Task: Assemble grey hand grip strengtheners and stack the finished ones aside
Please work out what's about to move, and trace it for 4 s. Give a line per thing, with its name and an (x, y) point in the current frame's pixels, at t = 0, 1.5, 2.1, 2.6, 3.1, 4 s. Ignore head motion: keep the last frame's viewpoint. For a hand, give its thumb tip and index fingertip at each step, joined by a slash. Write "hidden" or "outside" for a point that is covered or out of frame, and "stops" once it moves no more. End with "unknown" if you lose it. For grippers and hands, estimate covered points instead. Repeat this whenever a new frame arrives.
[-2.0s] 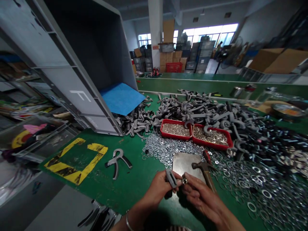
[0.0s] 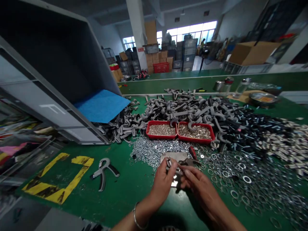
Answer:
short grey gripper handle: (173, 171) hidden hidden hidden (164, 174) (174, 179)
metal spring with adjusting screw: (169, 163) hidden hidden hidden (162, 166) (172, 174)

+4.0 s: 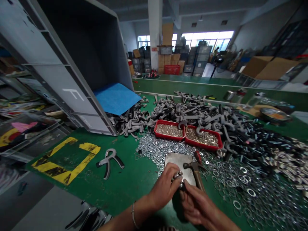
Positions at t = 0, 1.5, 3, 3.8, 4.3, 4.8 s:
wooden-handled hammer: (197, 177) (213, 181) (213, 174) (208, 173) stops
short grey gripper handle: (179, 180) (175, 166) (178, 170) (175, 165) (183, 162) (185, 189)
metal spring with adjusting screw: (178, 175) (186, 166) (187, 167) (186, 170) (193, 163) (186, 171)
hooked grey gripper handle: hidden hidden hidden hidden (143, 114) (171, 168)
left hand: (179, 175)/(181, 176) (198, 138)/(197, 133) (188, 168)/(183, 162) (157, 134)/(155, 126) (148, 112)/(145, 112) (178, 165)/(177, 170)
right hand: (184, 181)/(180, 196) (214, 193)/(213, 187) (217, 183)/(213, 183) (188, 173)/(186, 167) (193, 161)/(190, 160) (187, 172)/(185, 179)

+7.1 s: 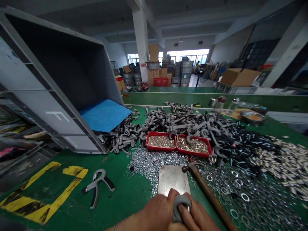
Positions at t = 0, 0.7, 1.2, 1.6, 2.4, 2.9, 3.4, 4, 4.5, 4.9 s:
wooden-handled hammer: (203, 186) (203, 186) (203, 186) (202, 184) (200, 180) (196, 181) (199, 191) (207, 199) stops
red-handled screwdriver: (191, 162) (191, 162) (191, 162) (191, 162) (191, 162) (191, 162) (191, 162) (192, 165) (194, 155) (180, 162)
short grey gripper handle: (177, 200) (174, 189) (174, 189) (174, 189) (173, 190) (177, 188) (176, 188) (166, 186) stops
metal spring with adjusting screw: (179, 185) (177, 178) (177, 178) (177, 178) (177, 178) (177, 177) (177, 177) (168, 172) stops
hooked grey gripper handle: (178, 206) (169, 179) (169, 179) (169, 179) (171, 177) (171, 174) (170, 176) (176, 182) stops
left hand: (186, 227)/(178, 199) (185, 143)/(184, 144) (184, 144)/(183, 145) (181, 143)/(180, 143) (171, 175)/(170, 179) (177, 193)/(175, 181) (173, 190)/(168, 168) (167, 187)/(166, 176) stops

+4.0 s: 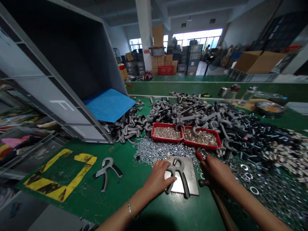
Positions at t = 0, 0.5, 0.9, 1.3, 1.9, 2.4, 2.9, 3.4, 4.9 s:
red-handled screwdriver: (200, 157) (204, 147) (188, 154) (180, 159) (191, 156) (186, 150) (200, 159) stops
hooked grey gripper handle: (182, 172) (182, 172) (182, 174) (184, 182) (182, 174) stops
left hand: (174, 177)/(173, 166) (175, 178)/(174, 166) (176, 178)/(173, 166) (176, 177)/(174, 166) (176, 177)/(173, 167) (175, 176)/(173, 167) (167, 133)/(166, 131) (162, 132)/(162, 132) (176, 170)/(176, 169)
right hand: (203, 162)/(206, 165) (196, 152)/(197, 154) (183, 157)/(184, 159) (176, 160)/(179, 161) (186, 158)/(186, 160) (182, 153)/(179, 158) (193, 142)/(194, 143) (172, 134)/(173, 131) (187, 175)/(181, 169)

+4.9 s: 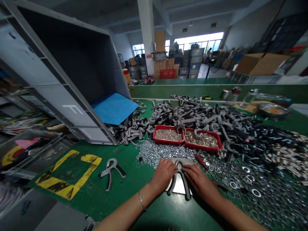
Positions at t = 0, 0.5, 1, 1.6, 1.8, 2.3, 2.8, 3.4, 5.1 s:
wooden-handled hammer: (217, 189) (213, 187) (208, 184) (193, 174) (196, 173) (203, 180) (204, 178) (209, 163) (210, 189)
short grey gripper handle: (173, 178) (174, 180) (172, 171) (172, 171) (172, 171) (173, 175) (174, 175) (173, 173) hidden
left hand: (178, 170)/(178, 170) (178, 172)/(178, 168) (167, 134)/(165, 130) (165, 146)/(166, 145) (165, 154)/(167, 153) (179, 159)/(181, 161) (182, 160)/(181, 163) (173, 164)/(177, 159) (134, 137)/(131, 138)

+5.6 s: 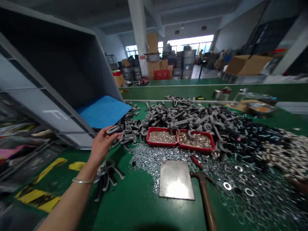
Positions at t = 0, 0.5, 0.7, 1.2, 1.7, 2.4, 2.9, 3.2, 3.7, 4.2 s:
short grey gripper handle: (114, 130) (141, 169) (143, 171) (153, 186) (157, 189) (159, 193) (160, 193) (162, 183) (175, 204) (119, 200)
metal spring with adjusting screw: hidden hidden (177, 177) (166, 191) (170, 196) (173, 196) (176, 192) (180, 188) (174, 188) (117, 181)
left hand: (118, 134)/(114, 127) (139, 172)/(143, 167) (139, 172)/(144, 167) (164, 188)/(163, 185) (168, 192)/(167, 190) (169, 196)/(169, 193) (166, 198)/(165, 189) (165, 189)/(165, 177) (179, 216)/(181, 192) (121, 184)/(126, 187)

